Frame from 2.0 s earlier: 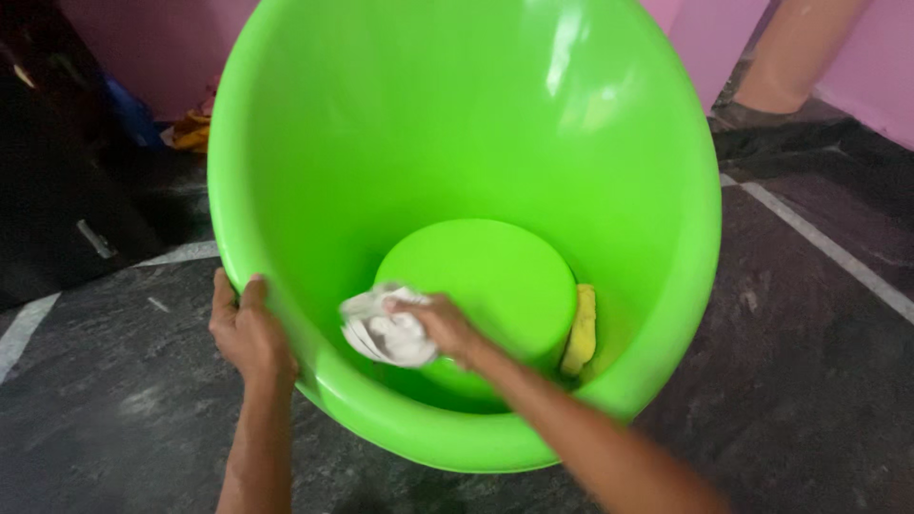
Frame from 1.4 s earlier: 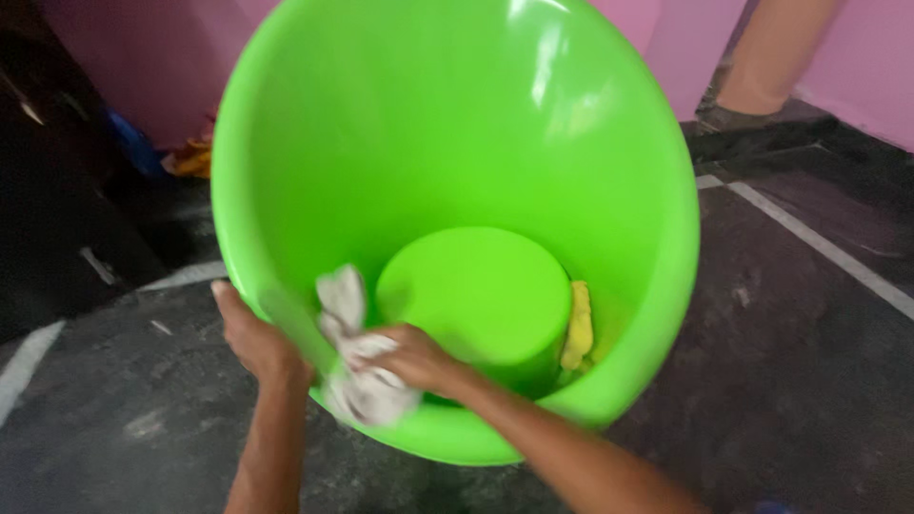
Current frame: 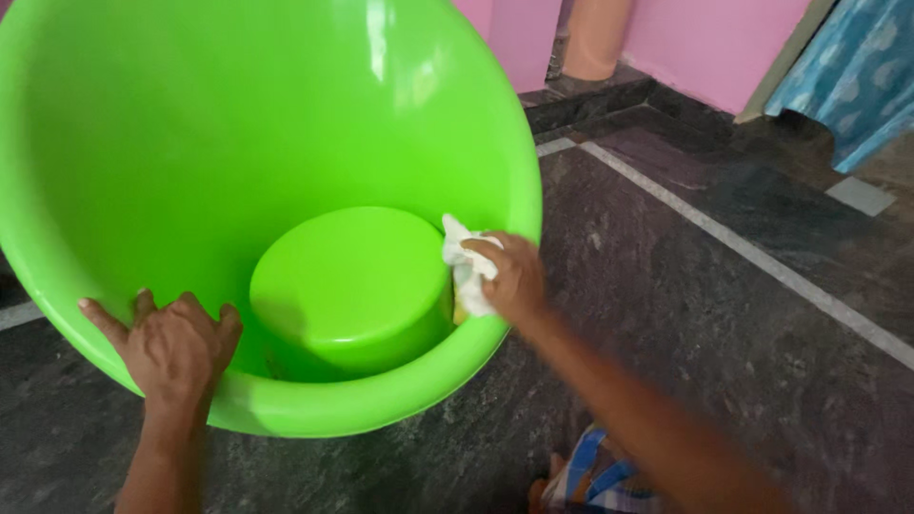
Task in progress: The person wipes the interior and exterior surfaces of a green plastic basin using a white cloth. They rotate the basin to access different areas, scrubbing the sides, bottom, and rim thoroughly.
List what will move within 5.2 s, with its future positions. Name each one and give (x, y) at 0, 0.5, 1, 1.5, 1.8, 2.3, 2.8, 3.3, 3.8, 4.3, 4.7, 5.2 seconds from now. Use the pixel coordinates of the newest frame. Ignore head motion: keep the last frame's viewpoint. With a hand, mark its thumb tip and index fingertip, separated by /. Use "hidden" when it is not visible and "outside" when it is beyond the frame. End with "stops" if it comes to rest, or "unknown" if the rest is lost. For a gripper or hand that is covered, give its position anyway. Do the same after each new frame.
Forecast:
green plastic basin: (278, 207) (323, 215) (341, 223) (325, 210) (313, 229) (345, 244) (348, 250) (332, 241) (350, 236) (358, 236) (356, 231) (346, 232)
white cloth: (470, 267) (506, 251) (465, 273) (458, 254) (416, 320) (370, 323) (377, 352) (367, 378) (412, 352) (493, 257) (516, 230) (501, 267)
left hand: (220, 313)/(190, 338) (377, 334)/(363, 333) (376, 333)/(352, 359) (359, 350)/(346, 366) (352, 339)/(335, 355) (359, 329)/(343, 318) (348, 343)/(326, 343) (347, 318)/(338, 322) (367, 297)/(365, 323) (394, 303)/(379, 320) (382, 315)/(372, 329) (401, 279)/(383, 307)
right hand: (476, 280)/(464, 256) (484, 268)/(480, 249) (468, 285)/(462, 261) (476, 258)/(470, 231) (417, 356)/(396, 342) (365, 376)/(359, 360) (381, 408)/(377, 392) (371, 406)/(364, 379) (402, 378)/(401, 347) (469, 298)/(478, 273) (490, 269)/(505, 246) (482, 284)/(494, 265)

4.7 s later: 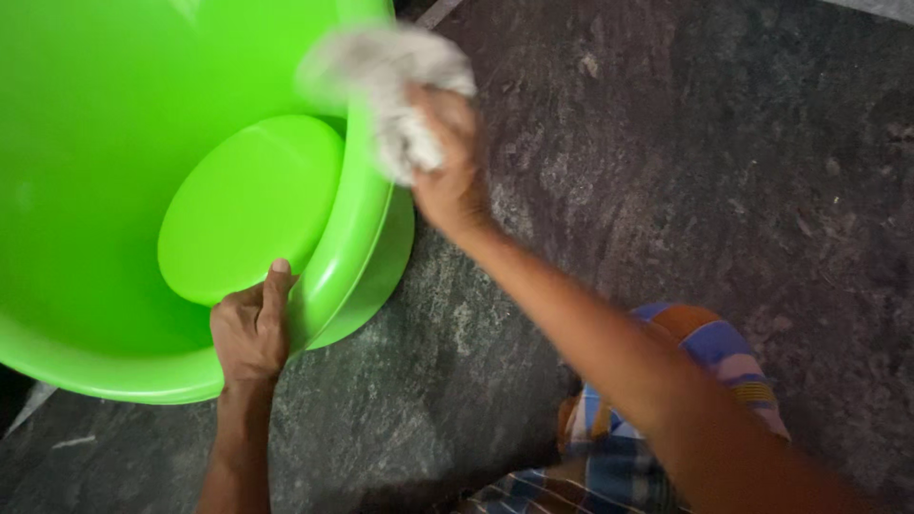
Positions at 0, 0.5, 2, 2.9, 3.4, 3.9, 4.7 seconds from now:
green plastic basin: (186, 178) (163, 188) (171, 183) (145, 170) (139, 167) (158, 183) (150, 196)
white cloth: (396, 89) (410, 148) (302, 237) (251, 315) (306, 256) (308, 251) (323, 159)
left hand: (274, 270)/(287, 285) (273, 219)/(284, 256) (256, 259)/(275, 266) (256, 297)/(247, 293) (254, 282)/(255, 299) (237, 296)/(227, 322) (251, 269)/(248, 312)
right hand: (384, 161)/(391, 119) (392, 182)/(402, 150) (303, 281)/(296, 258) (274, 360)/(254, 346) (289, 312)/(275, 299) (283, 300)/(266, 279) (328, 191)/(329, 168)

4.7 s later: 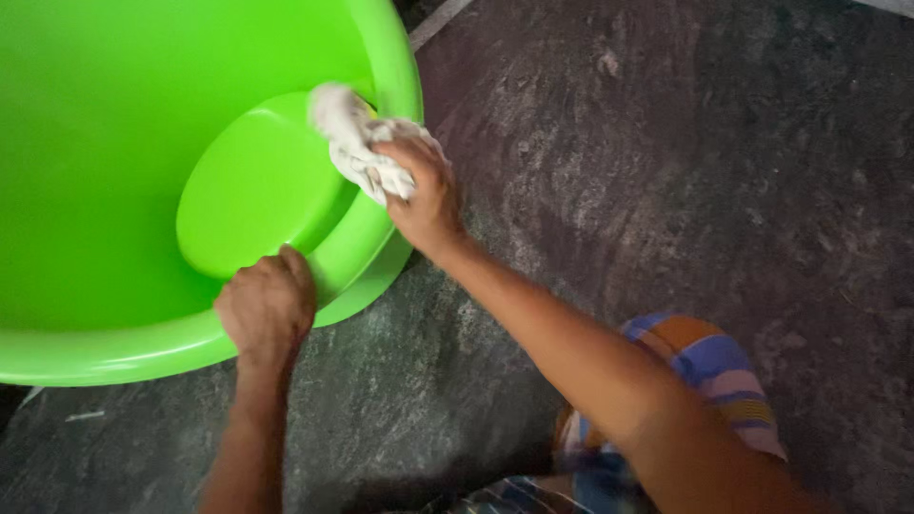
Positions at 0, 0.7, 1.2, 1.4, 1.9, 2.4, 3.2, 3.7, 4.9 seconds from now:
green plastic basin: (200, 171) (211, 161) (201, 150) (202, 158) (180, 174) (63, 193) outside outside outside
white cloth: (368, 146) (290, 279) (374, 190) (428, 144) (410, 237) (303, 349) outside outside outside
left hand: (288, 250)/(281, 292) (234, 292)/(221, 313) (328, 213)/(315, 228) (234, 264)/(222, 277) (270, 242)/(253, 279) (197, 402)/(133, 381) outside (48, 292)/(110, 282) outside
right hand: (370, 178)/(374, 155) (307, 316)/(286, 307) (371, 248)/(362, 223) (414, 182)/(420, 149) (381, 257)/(378, 238) (314, 356)/(310, 313) outside outside/(17, 289) outside

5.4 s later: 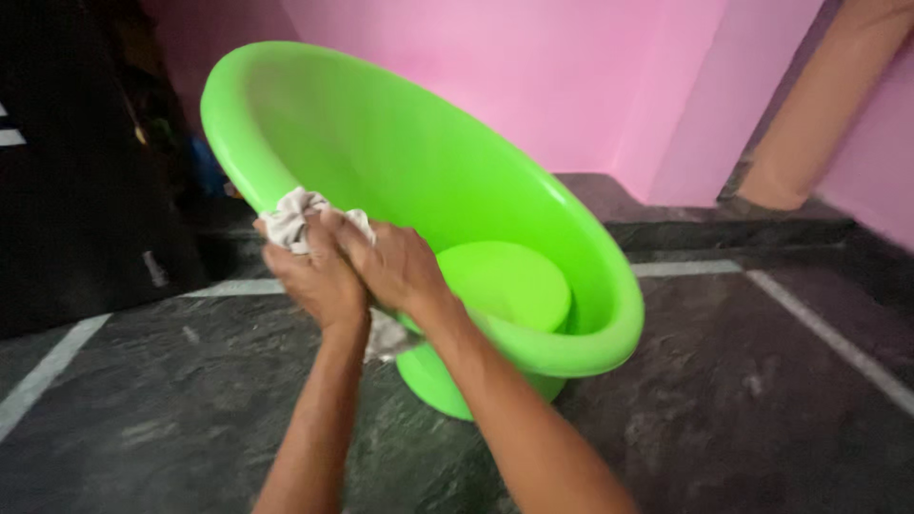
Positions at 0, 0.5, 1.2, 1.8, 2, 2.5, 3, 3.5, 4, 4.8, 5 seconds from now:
green plastic basin: (428, 228) (433, 222) (426, 219) (418, 226) (414, 223) (403, 231) (403, 232) (402, 233) (380, 232) (426, 232) (408, 237)
white cloth: (321, 243) (199, 148) (281, 170) (373, 232) (345, 225) (304, 275) (246, 177) (233, 156) (289, 196) (233, 149) (231, 155)
left hand: (307, 209)/(272, 209) (284, 143)/(256, 127) (322, 201)/(267, 147) (377, 280)/(368, 224) (344, 246)/(323, 212) (348, 277)/(306, 255) (203, 137)/(147, 154) (188, 128)/(124, 136) (258, 168)/(204, 161) (205, 76)/(187, 82) (224, 94)/(195, 99)
right hand: (332, 216)/(351, 202) (341, 238)/(356, 215) (358, 256)/(374, 239) (392, 234)/(389, 266) (394, 242)/(389, 249) (408, 244)/(405, 250) (406, 229)/(398, 247) (315, 182)/(331, 202) (340, 185)/(340, 176) (359, 185)/(373, 214) (356, 165)/(372, 202)

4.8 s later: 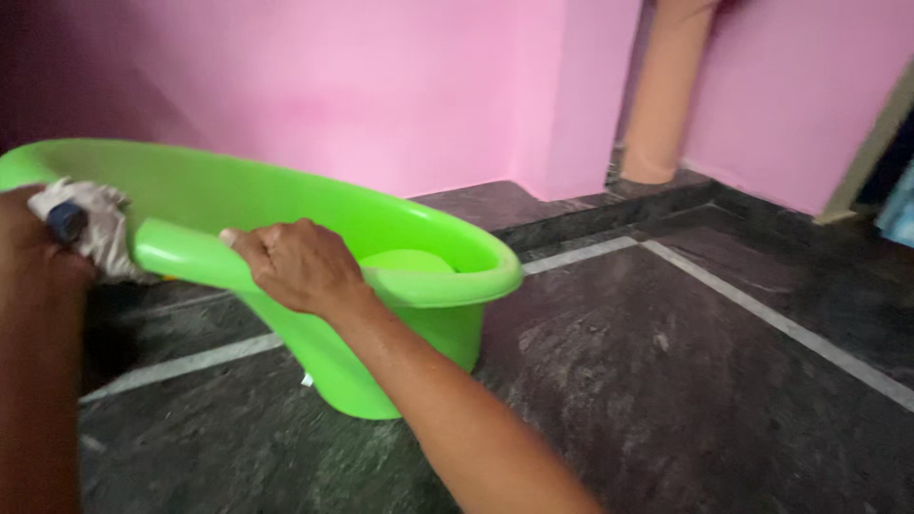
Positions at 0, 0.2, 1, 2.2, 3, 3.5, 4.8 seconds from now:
green plastic basin: (314, 264) (297, 273) (311, 268) (330, 277) (304, 261) (349, 274) (273, 269)
white cloth: (89, 226) (87, 232) (34, 213) (78, 223) (130, 262) hidden (241, 322)
left hand: (37, 155)/(16, 165) (65, 170)/(31, 181) outside/(32, 163) (43, 213)/(78, 190) (264, 226)/(247, 210) (265, 260)/(246, 250) (186, 290)/(211, 289)
right hand: (229, 232)/(256, 259) (221, 213)/(252, 247) (150, 218)/(166, 213) (135, 225)/(204, 197) (148, 242)/(195, 183) (155, 248)/(203, 208) (169, 229)/(220, 191)

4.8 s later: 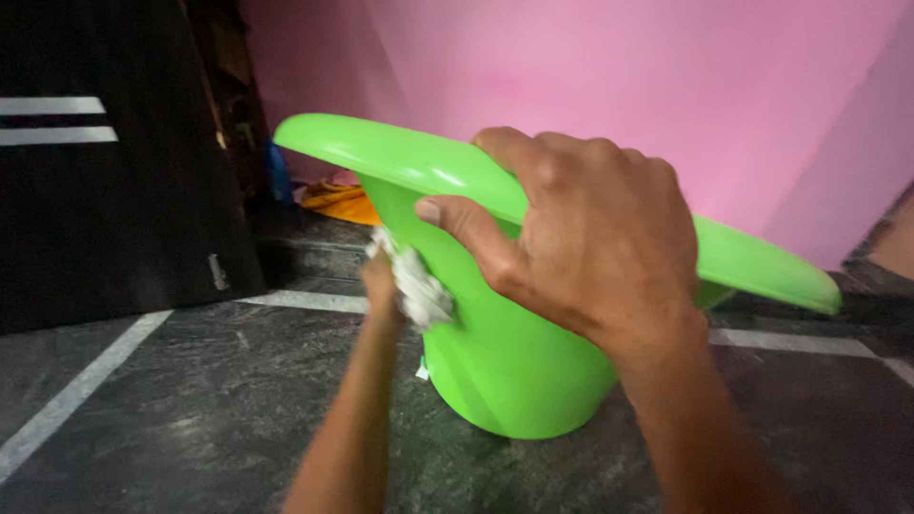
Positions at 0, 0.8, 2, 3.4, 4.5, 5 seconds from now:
green plastic basin: (514, 278) (537, 271) (541, 311) (566, 327) (592, 311) (593, 321)
white cloth: (411, 283) (384, 227) (593, 194) (557, 190) (727, 213) (758, 203)
left hand: (380, 238)/(397, 242) (341, 161)/(339, 138) (399, 99)/(435, 116) (510, 112)/(527, 101) (569, 183)/(556, 201) (657, 205)/(633, 205)
right hand: (439, 206)/(484, 172) (420, 211)/(495, 151) (575, 188)/(576, 125) (569, 222)/(563, 210) (804, 213)/(784, 183) (810, 209)/(793, 182)

